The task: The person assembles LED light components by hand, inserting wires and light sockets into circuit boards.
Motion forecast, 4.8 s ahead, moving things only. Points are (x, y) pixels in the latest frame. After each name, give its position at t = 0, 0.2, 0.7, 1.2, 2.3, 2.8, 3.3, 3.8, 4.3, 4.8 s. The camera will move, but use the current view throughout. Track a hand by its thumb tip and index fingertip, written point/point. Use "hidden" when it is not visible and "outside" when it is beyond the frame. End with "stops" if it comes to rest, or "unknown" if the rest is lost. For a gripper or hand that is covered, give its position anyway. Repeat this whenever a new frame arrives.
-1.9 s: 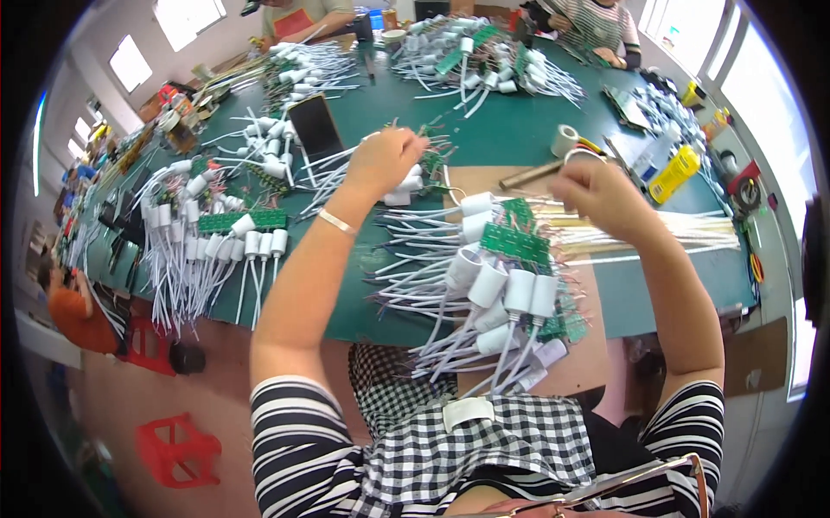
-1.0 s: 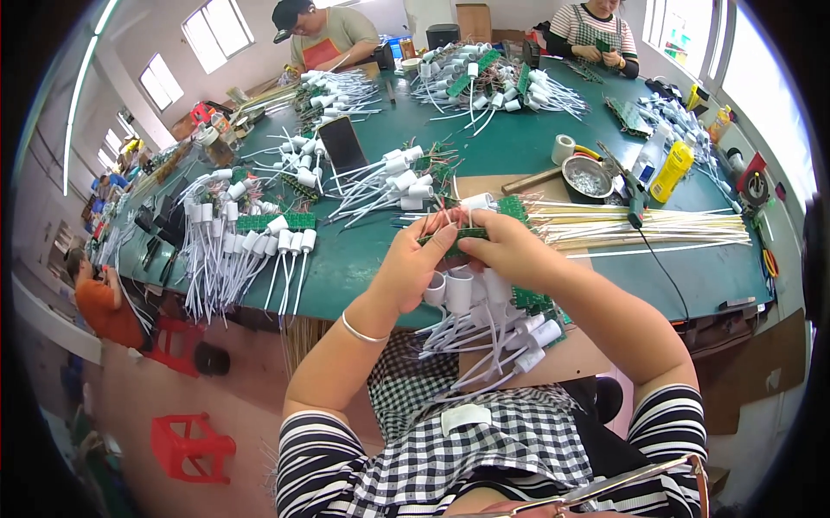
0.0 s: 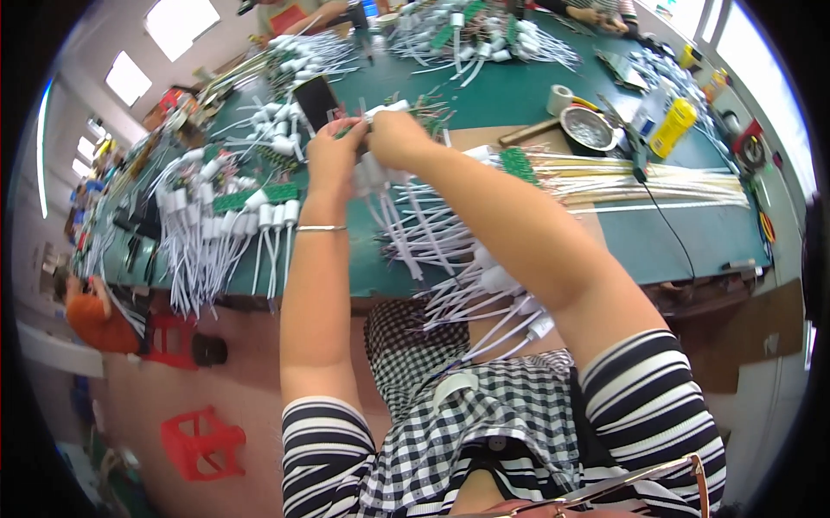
green circuit board strip with white sockets and wires: (363, 148) (356, 145) (340, 134) (427, 134) (430, 115) (430, 115) (430, 115) hidden hidden hidden
green circuit board strip with white sockets and wires: (517, 175) (517, 175) (517, 175) hidden (501, 206) (461, 208) (467, 195) (423, 160) (413, 155) (405, 148)
left hand: (358, 126)/(356, 124) (349, 118)/(353, 119) (327, 87)/(342, 94) (433, 94)/(398, 54) (494, 174)/(487, 139) (432, 158)/(423, 146) (455, 166)/(434, 157) (422, 149)/(432, 131) (409, 152)/(416, 135) (402, 140)/(405, 128)
right hand: (365, 147)/(369, 144) (356, 140)/(363, 130) (317, 127)/(320, 122) (430, 98)/(443, 105) (521, 286)/(538, 286) (513, 262)/(536, 197) (533, 201)/(557, 151) (449, 133)/(450, 142) (432, 133)/(433, 134) (414, 140)/(419, 134)

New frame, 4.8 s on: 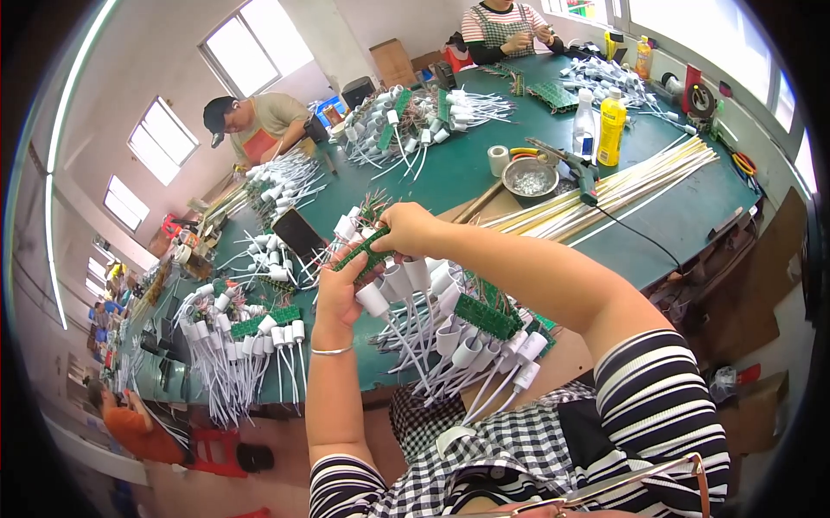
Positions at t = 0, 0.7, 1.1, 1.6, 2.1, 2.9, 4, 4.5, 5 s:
green circuit board strip with white sockets and wires: (372, 256) (375, 258) (376, 248) (378, 251) (381, 265) (383, 272) (388, 221) (381, 239) (381, 239)
left hand: (364, 254)/(366, 241) (367, 238)/(371, 233) (368, 232)/(365, 233) (363, 229)/(366, 232) (347, 235)/(374, 220) (358, 236)/(376, 236) (394, 252)/(355, 206) (384, 273)/(367, 222) (473, 341)/(463, 319)
right hand: (375, 249)/(379, 242) (379, 250)/(382, 245) (381, 243)/(386, 238) (379, 248)/(378, 239) (368, 259)/(368, 251) (382, 263)/(384, 262) (356, 199)/(362, 196) (425, 203)/(420, 194) (511, 341)/(511, 323)

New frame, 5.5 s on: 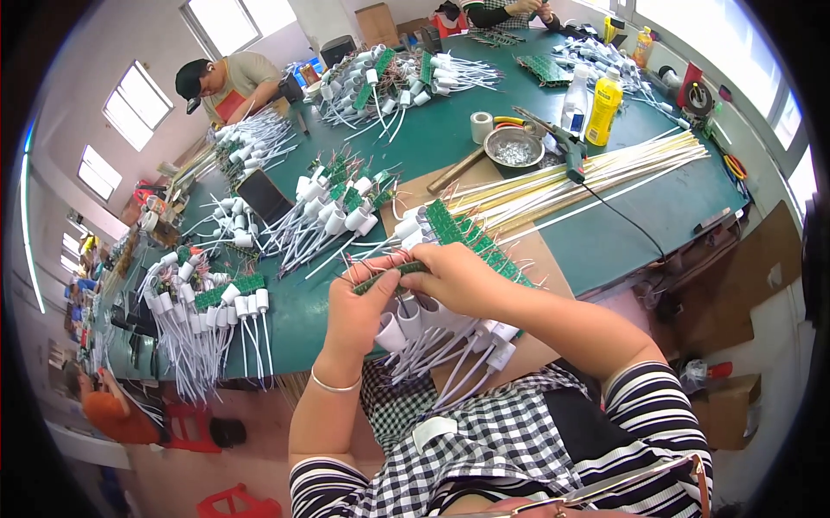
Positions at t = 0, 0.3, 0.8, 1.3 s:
green circuit board strip with white sockets and wires: (394, 282) (393, 264) (390, 248) (373, 256)
left hand: (393, 272)/(400, 260) (392, 251)/(397, 241) (384, 233)/(390, 227) (356, 220)/(376, 212)
right hand: (409, 282)/(408, 271) (404, 260)/(416, 253) (382, 244)/(373, 216) (360, 256)/(369, 246)

